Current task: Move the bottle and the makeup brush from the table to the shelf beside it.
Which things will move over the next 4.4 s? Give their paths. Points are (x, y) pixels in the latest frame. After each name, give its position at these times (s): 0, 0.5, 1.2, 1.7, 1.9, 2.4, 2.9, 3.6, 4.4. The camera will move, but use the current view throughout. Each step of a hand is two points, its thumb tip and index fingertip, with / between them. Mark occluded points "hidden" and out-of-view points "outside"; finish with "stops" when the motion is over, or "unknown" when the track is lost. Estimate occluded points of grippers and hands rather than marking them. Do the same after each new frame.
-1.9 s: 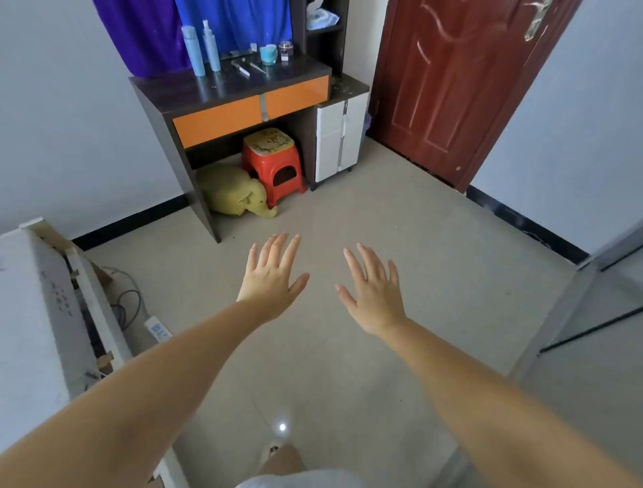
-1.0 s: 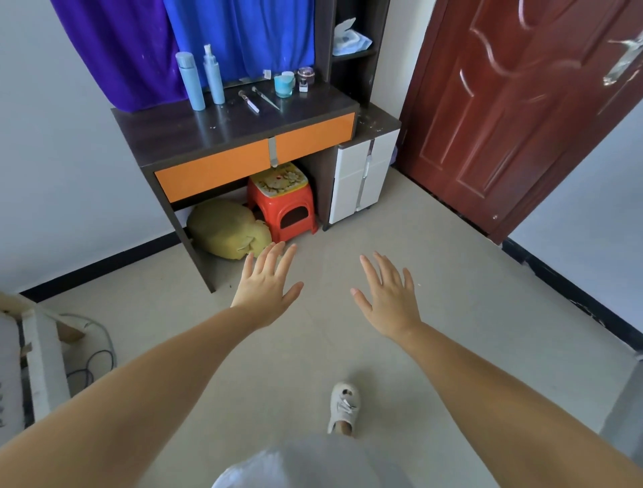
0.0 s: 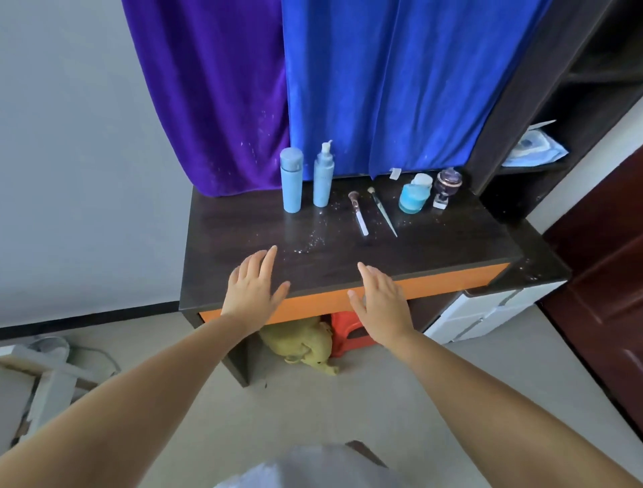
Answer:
light blue capped bottle: (291, 180) (291, 180) (321, 162) (509, 136) (597, 129) outside (632, 12) (620, 10) (626, 8)
light blue pump bottle: (323, 176) (323, 176) (363, 164) (583, 151) outside outside outside (641, 11) outside
left hand: (286, 279)/(270, 244) (296, 202)/(273, 182) (330, 178)/(319, 166) (515, 156)/(509, 137) (610, 146)/(592, 126) outside outside/(617, 11) (620, 31)/(598, 19) (474, 168)/(468, 158)
right hand: (350, 290)/(361, 266) (326, 201)/(341, 184) (347, 176)/(360, 168) (555, 161)/(574, 157) outside outside outside (622, 40)/(635, 31) (507, 167)/(491, 166)

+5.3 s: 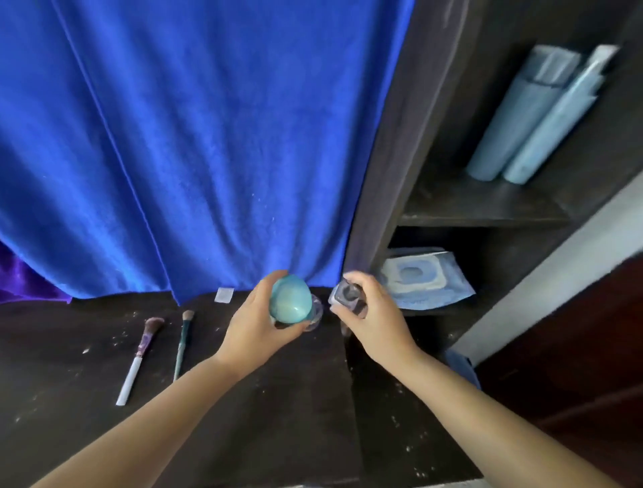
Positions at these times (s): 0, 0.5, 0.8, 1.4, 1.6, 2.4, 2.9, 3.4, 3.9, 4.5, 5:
teal jar: (290, 301) (482, 159) (463, 158) stops
small square bottle with black cap: (347, 295) (536, 182) (511, 178) (517, 172) stops
white-handled makeup brush: (139, 360) (139, 360) (139, 360) (139, 360) (139, 360) (186, 284) (456, 201) (408, 162) (419, 194) stops
thin green makeup brush: (182, 346) (182, 346) (182, 346) (182, 346) (182, 346) (234, 293) (482, 211) (435, 214) (463, 197) stops
left hand: (313, 324)/(291, 274) (513, 181)/(470, 128) (486, 170)/(444, 131) (307, 288)/(303, 272) (153, 341)/(151, 333) (187, 299)/(180, 286) (454, 225)/(454, 195) (415, 195)/(408, 173) (344, 240)/(334, 233) (274, 324)/(258, 293) (279, 308)/(262, 279)
right hand: (331, 305)/(342, 276) (517, 186)/(532, 177) (510, 189)/(515, 168) (340, 279)/(328, 272) (221, 333)/(214, 328) (223, 285)/(229, 267) (481, 193)/(485, 174) (450, 178)/(440, 175) (446, 235)/(431, 240) (292, 325)/(308, 292) (304, 335)/(318, 289)

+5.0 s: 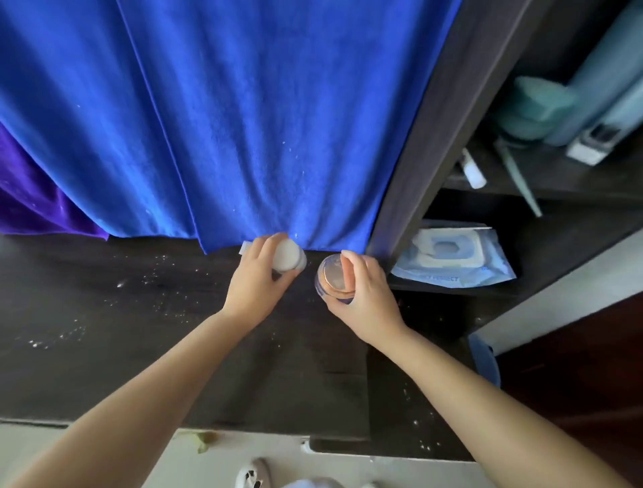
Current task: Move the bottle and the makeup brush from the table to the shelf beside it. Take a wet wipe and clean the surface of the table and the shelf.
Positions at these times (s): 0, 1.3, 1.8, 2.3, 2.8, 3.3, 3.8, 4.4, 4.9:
small white cream jar: (287, 257) (553, 151) (553, 151) (553, 151) (553, 151) (553, 151) (553, 151) hidden hidden
purple jar with rose-gold lid: (337, 278) (619, 167) (619, 167) (619, 167) (619, 167) (619, 167) (619, 167) hidden hidden
white wet wipe: hidden hidden hidden hidden (468, 237) (519, 262) (408, 384) (294, 373) (336, 346)
left hand: (300, 266)/(286, 234) outside (428, 242)/(410, 250) (416, 246)/(408, 248) (412, 248)/(409, 249) (436, 248)/(433, 252) (398, 366)/(388, 393) (180, 367)/(183, 355) (160, 361)/(166, 347)
right hand: (323, 297)/(343, 252) outside (447, 248)/(442, 252) (448, 243)/(444, 249) (476, 220)/(478, 228) (572, 217)/(558, 212) (423, 305)/(425, 314) (269, 372)/(293, 344) (328, 328)/(345, 310)

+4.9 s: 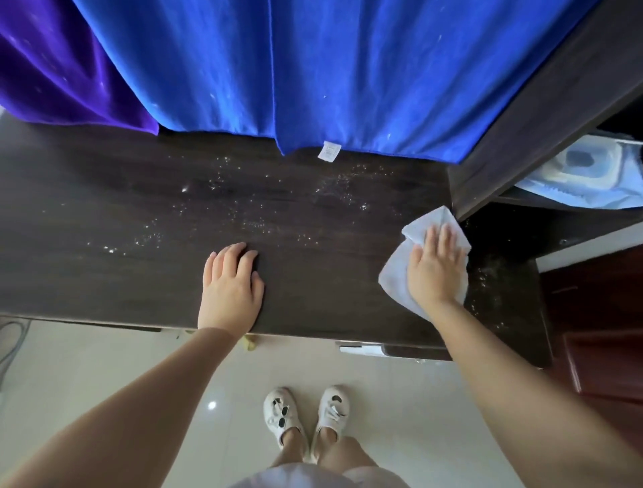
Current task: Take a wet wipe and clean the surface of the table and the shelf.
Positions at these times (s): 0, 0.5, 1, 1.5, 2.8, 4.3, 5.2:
white wet wipe: (425, 264) (421, 247) (386, 220) (303, 221) (433, 295) (284, 249) (313, 198)
left hand: (252, 272)/(250, 259) (252, 271)/(248, 257) (252, 270)/(248, 256) (253, 268)/(248, 256) (250, 274)/(248, 258) (37, 239)/(53, 235) (43, 238)/(51, 234)
right hand: (420, 245)/(435, 227) (408, 236)/(411, 215) (368, 211)/(372, 187) (285, 224)/(272, 200) (414, 282)/(417, 257) (267, 234)/(286, 211) (298, 182)/(328, 173)

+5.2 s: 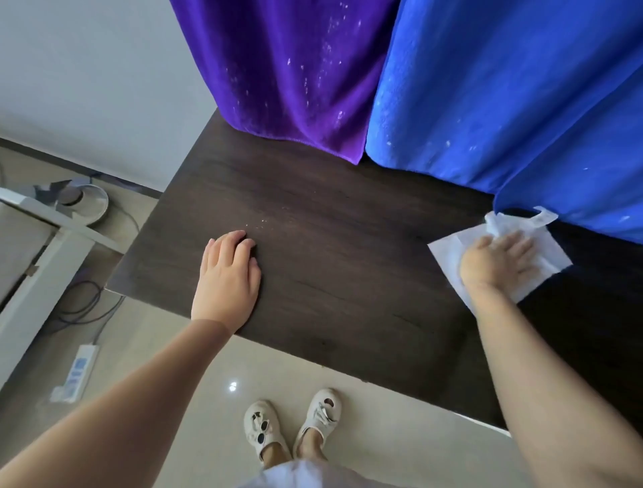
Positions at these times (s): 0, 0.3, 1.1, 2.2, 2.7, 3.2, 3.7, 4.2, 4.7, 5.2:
white wet wipe: (499, 260) (295, 226) (198, 240) (391, 239) (255, 159) (404, 304) (214, 287) (291, 304) (378, 378) outside
left hand: (251, 257)/(247, 248) (249, 259)/(246, 248) (129, 225)/(151, 224) (150, 209)/(162, 219) (149, 206)/(162, 223) (151, 208)/(160, 208) (147, 221)/(155, 208) (163, 237)/(171, 220) (270, 278)/(284, 264) outside
right hand: (489, 240)/(521, 236) (274, 220)/(270, 190) (174, 227)/(195, 198) (382, 212)/(416, 214) (238, 142)/(248, 116) (397, 279)/(419, 262) (188, 295)/(195, 270) (267, 303)/(291, 283) (419, 371)/(409, 363) outside

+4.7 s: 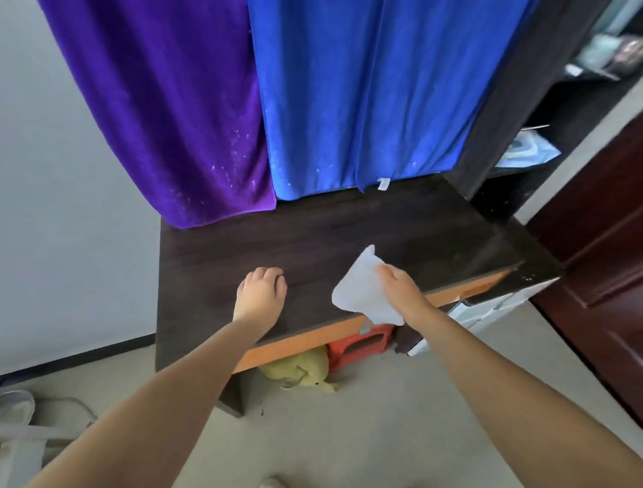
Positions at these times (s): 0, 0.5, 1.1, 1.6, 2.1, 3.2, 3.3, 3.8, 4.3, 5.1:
white wet wipe: (366, 289) outside outside (544, 241) (502, 221) (495, 215) (506, 229) (523, 232) (490, 205) (452, 207)
left hand: (278, 275)/(279, 270) (549, 278)/(541, 273) (582, 261)/(573, 260) (509, 267)/(496, 263) (490, 262)/(476, 257) stops
right hand: (378, 264)/(375, 273) outside outside (546, 247)/(532, 244) (499, 233)/(488, 222) (492, 229)/(483, 216) (506, 245)/(496, 231) (521, 248)/(512, 235) (481, 209)/(484, 200) (448, 218)/(444, 206)

